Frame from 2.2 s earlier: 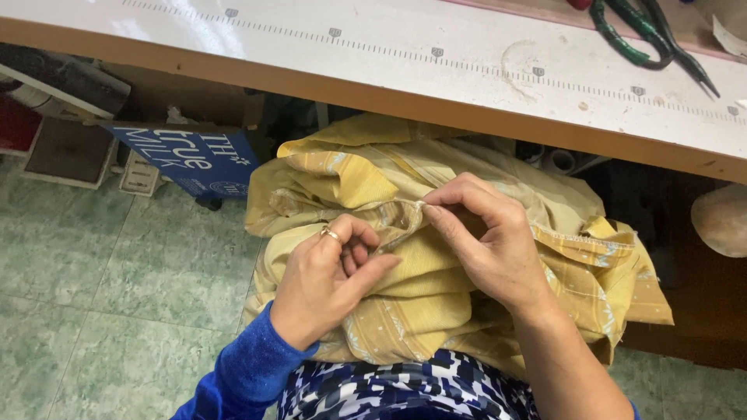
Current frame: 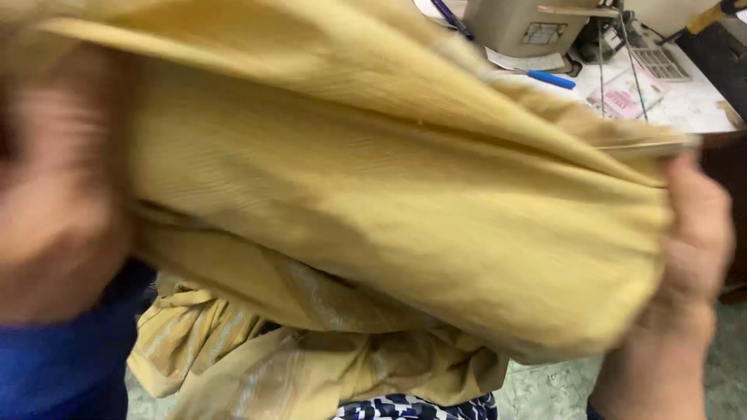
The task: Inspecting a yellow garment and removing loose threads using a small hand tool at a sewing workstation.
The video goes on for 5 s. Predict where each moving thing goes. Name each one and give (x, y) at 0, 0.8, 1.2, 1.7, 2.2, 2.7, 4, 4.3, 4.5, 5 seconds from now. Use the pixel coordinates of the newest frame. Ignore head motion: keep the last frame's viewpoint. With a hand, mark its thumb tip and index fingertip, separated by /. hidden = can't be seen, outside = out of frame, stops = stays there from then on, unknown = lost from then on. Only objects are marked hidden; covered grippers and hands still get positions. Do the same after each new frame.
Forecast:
yellow striped garment: (373, 198) (394, 282) (397, 275) (377, 272) (387, 279) (331, 308) (343, 276) (329, 240) (326, 244) (338, 246)
left hand: (166, 73)/(135, 57) (257, 312)/(264, 285) (221, 338)/(208, 324) (158, 279)/(165, 272) (162, 203)/(161, 184) (117, 270)/(110, 246) (125, 186)/(149, 190) (138, 127)/(169, 121) unknown
right hand: (660, 155)/(618, 144) (564, 221)/(553, 221) (564, 213)/(554, 215) (581, 204)/(564, 196) (600, 230)/(597, 236) (419, 247)/(419, 206) (499, 242)/(508, 247) (539, 232)/(537, 227) (560, 235)/(553, 224) (542, 218)/(552, 203)

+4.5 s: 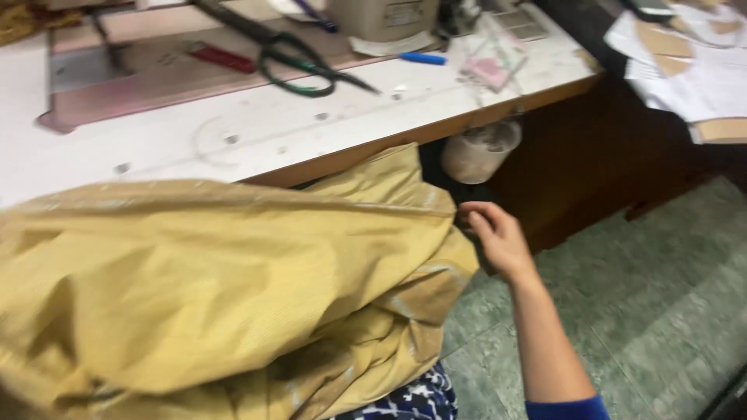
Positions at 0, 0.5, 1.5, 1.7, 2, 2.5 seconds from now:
yellow striped garment: (239, 292) (237, 300) (148, 412) (176, 399) (178, 416) (236, 340)
right hand: (471, 216)/(462, 206) (449, 205)/(454, 188) (89, 269)/(54, 204) (112, 278)/(111, 280) (73, 342)/(25, 247) (267, 129)/(261, 132)

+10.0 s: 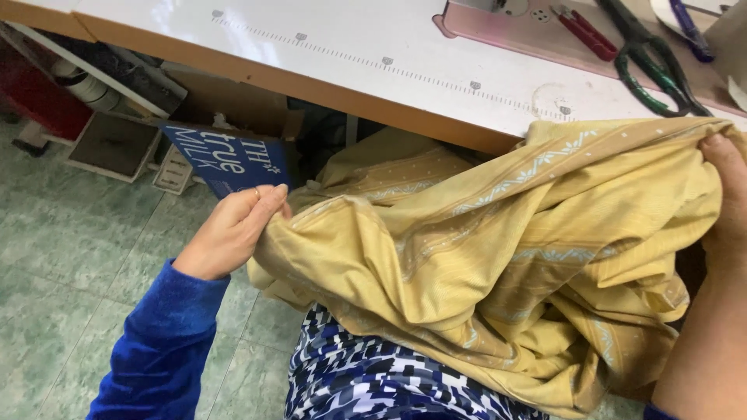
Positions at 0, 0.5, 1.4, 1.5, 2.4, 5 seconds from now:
yellow striped garment: (496, 257) (489, 260) (515, 274) (506, 283) (491, 282) (513, 283)
left hand: (282, 188)/(289, 224) (302, 347)/(283, 336) (415, 326)/(436, 219) (405, 318)/(426, 278) (450, 238)/(443, 146) (494, 352)/(519, 303)
right hand: (709, 131)/(687, 111) (702, 142)/(702, 154) (512, 394)/(494, 375) (487, 392)/(473, 372) (484, 354)/(471, 337) (725, 260)/(691, 248)

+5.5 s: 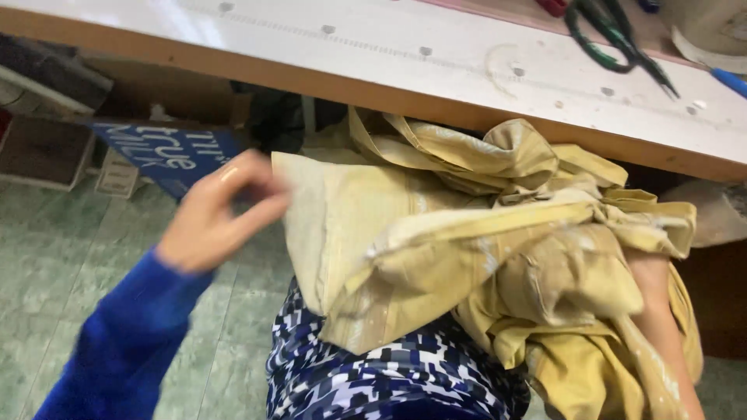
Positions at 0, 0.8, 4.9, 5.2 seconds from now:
yellow striped garment: (502, 251) (572, 260) (411, 207) (431, 232)
left hand: (296, 211)/(299, 205) (448, 192)/(439, 157) outside (157, 133)/(160, 99)
right hand: (557, 250)/(563, 216) (683, 213)/(673, 212) (549, 295)/(548, 270) (649, 274)/(653, 276)

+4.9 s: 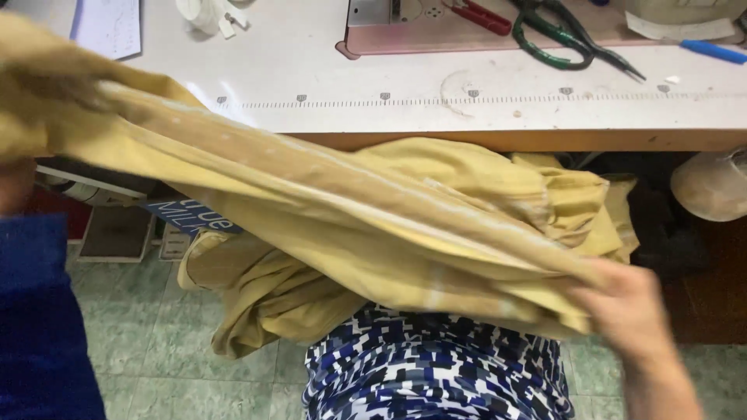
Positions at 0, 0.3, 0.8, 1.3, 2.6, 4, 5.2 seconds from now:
yellow striped garment: (385, 228) (424, 247) (401, 252) (394, 246) (404, 242) (407, 234) (441, 254)
blue-handled seam ripper: (712, 51) (712, 51) (712, 51) (712, 51) (712, 51) (690, 17) (641, 175)
left hand: (3, 137)/(53, 138) (174, 204)/(175, 178) (261, 188)/(273, 175) (300, 197)/(284, 170) (467, 242)/(425, 238) (447, 216)/(441, 166) (416, 231)/(391, 161)
right hand: (563, 291)/(558, 266) (678, 254)/(685, 255) (328, 253)/(318, 221) (375, 210)/(369, 222) (466, 210)/(480, 255) (697, 32)/(691, 16) (610, 176)/(593, 159)

